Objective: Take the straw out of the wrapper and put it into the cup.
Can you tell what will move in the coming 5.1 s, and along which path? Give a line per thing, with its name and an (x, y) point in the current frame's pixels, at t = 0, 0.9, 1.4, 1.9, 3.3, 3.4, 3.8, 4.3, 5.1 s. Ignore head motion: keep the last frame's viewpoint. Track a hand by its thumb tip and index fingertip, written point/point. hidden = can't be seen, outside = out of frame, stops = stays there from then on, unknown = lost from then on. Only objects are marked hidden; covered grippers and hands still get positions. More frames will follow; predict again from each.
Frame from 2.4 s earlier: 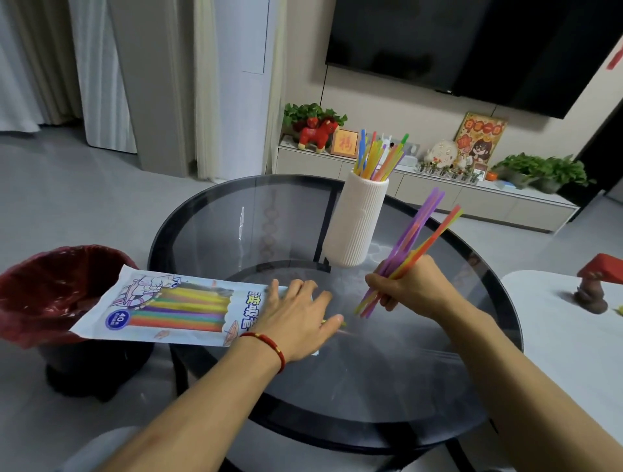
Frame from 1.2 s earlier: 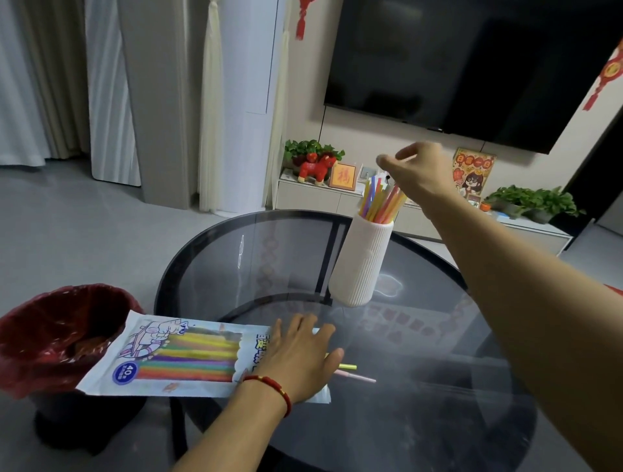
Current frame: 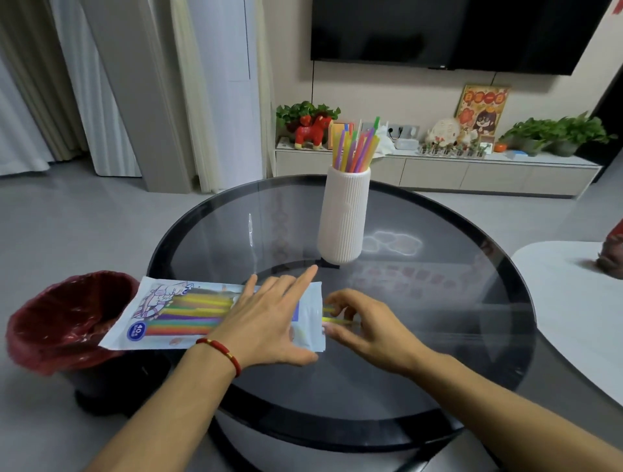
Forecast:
light blue plastic straw wrapper: (216, 315) (222, 318) (211, 323) (197, 327) (186, 336) stops
bunch of yellow and pink straws: (331, 316) (342, 316) (333, 316) (340, 314) (403, 221) (391, 230) (404, 251) (401, 243) (400, 238)
left hand: (317, 356)/(313, 263) (320, 353)/(315, 262) (308, 356)/(308, 268) (329, 324)/(319, 301) (323, 318)/(319, 282) stops
right hand: (327, 324)/(326, 305) (348, 331)/(347, 303) (342, 314)/(363, 318) (376, 309)/(384, 316) (380, 255)/(384, 260) (372, 259)/(376, 267) (375, 277)/(373, 280) (375, 267)/(381, 282) (375, 263)/(375, 278)

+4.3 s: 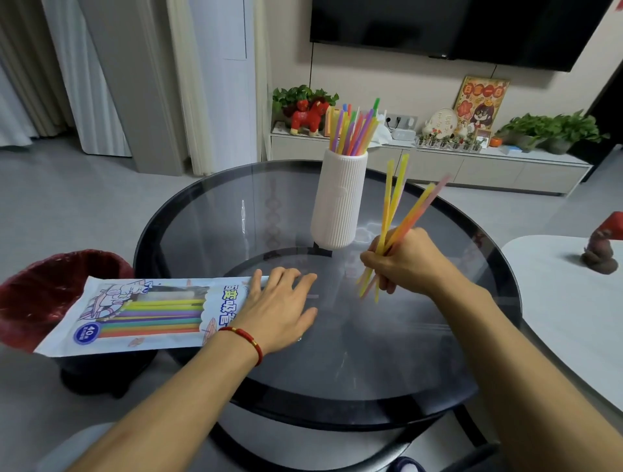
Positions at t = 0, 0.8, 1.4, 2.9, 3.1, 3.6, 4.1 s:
light blue plastic straw wrapper: (175, 315) (177, 313) (189, 310) (184, 308) (186, 309) (217, 298) (225, 298)
bunch of yellow and pink straws: (395, 229) (395, 224) (460, 111) hidden hidden hidden hidden
left hand: (315, 303)/(313, 269) (314, 302)/(313, 271) (321, 301)/(319, 269) (313, 313)/(301, 251) (285, 356)/(285, 260) (291, 319)/(307, 251) (295, 320)/(308, 255)
right hand: (368, 252)/(374, 267) (369, 248)/(368, 264) (399, 123)/(392, 128) (391, 91)/(380, 91) (355, 226)/(345, 227) (318, 293)/(314, 281) (318, 299)/(310, 295)

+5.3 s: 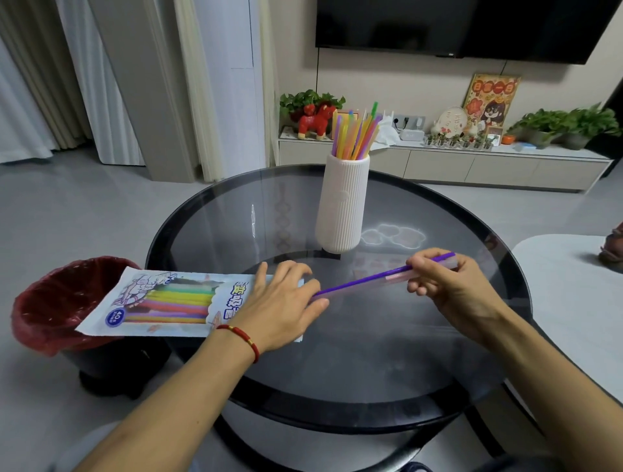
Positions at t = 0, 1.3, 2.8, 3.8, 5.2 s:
light blue plastic straw wrapper: (197, 305) (203, 305) (193, 296) (222, 254) (220, 301)
bunch of purple, teal and pink straws: (375, 278) (450, 176) hidden hidden hidden
left hand: (327, 298)/(316, 295) (326, 309)/(322, 289) (319, 299)/(309, 261) (282, 310)/(330, 249) (287, 327)/(304, 254)
right hand: (415, 259)/(409, 266) (390, 191)/(384, 199) (348, 113)/(356, 95) (336, 288)/(314, 292) (335, 315)/(325, 305)

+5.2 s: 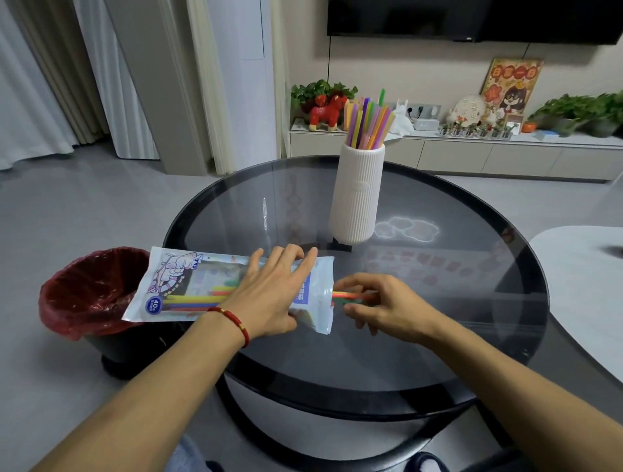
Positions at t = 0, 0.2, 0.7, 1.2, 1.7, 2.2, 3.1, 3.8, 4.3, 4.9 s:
light blue plastic straw wrapper: (232, 289) (239, 289) (226, 289) (209, 292) (208, 296) (195, 301) (191, 300) (198, 303) stops
bunch of red, blue, green and yellow straws: (341, 295) (347, 292) (337, 294) (340, 282) (363, 268) (394, 253) (399, 195) (365, 172) (377, 209) (424, 53)
left hand: (297, 316)/(314, 245) (308, 315)/(320, 241) (299, 310)/(310, 241) (283, 320)/(312, 253) (337, 284)/(323, 280) (327, 290)/(313, 286) (327, 301)/(320, 280) (351, 226)/(354, 248) (320, 260)/(323, 248) (322, 265)/(324, 254)
right hand: (345, 305)/(335, 295) (321, 301)/(318, 283) (351, 306)/(340, 286) (393, 281)/(385, 276) (422, 253)/(403, 253) (401, 237)/(399, 249) (389, 182)/(395, 192) (335, 200)/(340, 208) (350, 224)/(358, 213) (386, 89)/(386, 102)

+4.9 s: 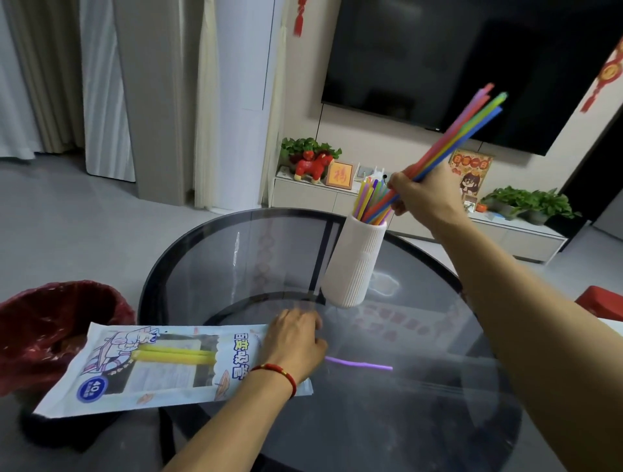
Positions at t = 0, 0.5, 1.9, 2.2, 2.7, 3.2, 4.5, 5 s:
light blue plastic straw wrapper: (183, 367) (183, 367) (224, 358) (236, 298) (256, 285) (214, 335) (196, 346) (195, 348)
bunch of red, blue, green and yellow straws: (432, 158) (391, 179) hidden hidden hidden hidden hidden hidden
bunch of yellow and purple straws: (204, 357) (204, 357) (217, 358) (233, 323) (261, 320) (350, 349) (419, 289) (418, 299)
left hand: (318, 330)/(320, 318) (316, 331)/(320, 318) (306, 400)/(325, 315) (295, 360)/(359, 307) (299, 355)/(373, 322) (280, 386)/(316, 308) (331, 365)/(329, 339) (330, 367)/(328, 343)
right hand: (397, 178)/(395, 188) (376, 150)/(406, 146) (354, 360)/(354, 359) (346, 351)/(339, 346) (333, 365)/(320, 370) (400, 354)/(391, 347) (398, 305)/(400, 324) (393, 311)/(394, 327)

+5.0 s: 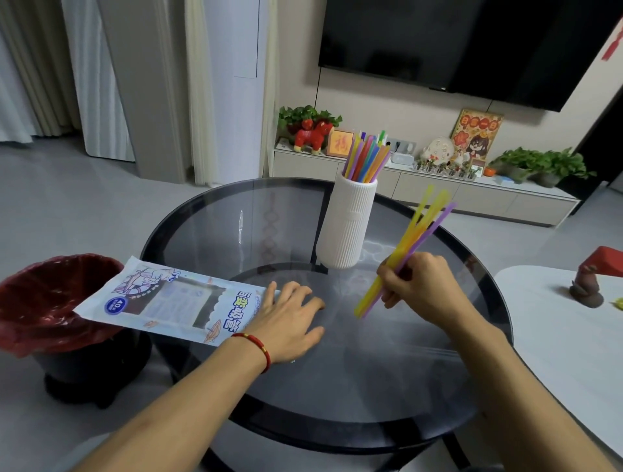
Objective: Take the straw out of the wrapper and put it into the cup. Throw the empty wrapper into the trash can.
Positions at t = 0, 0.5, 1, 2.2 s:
light blue plastic straw wrapper: (192, 308) (194, 308) (193, 307) (204, 311)
bunch of yellow and purple straws: (405, 253) (413, 107) (376, 135) hidden
left hand: (321, 323)/(321, 301) (321, 324)/(320, 299) (321, 323)/(319, 300) (207, 297)/(200, 286)
right hand: (382, 267)/(382, 283) (388, 135)/(381, 157) (365, 142)/(374, 151) (277, 283)/(284, 269)

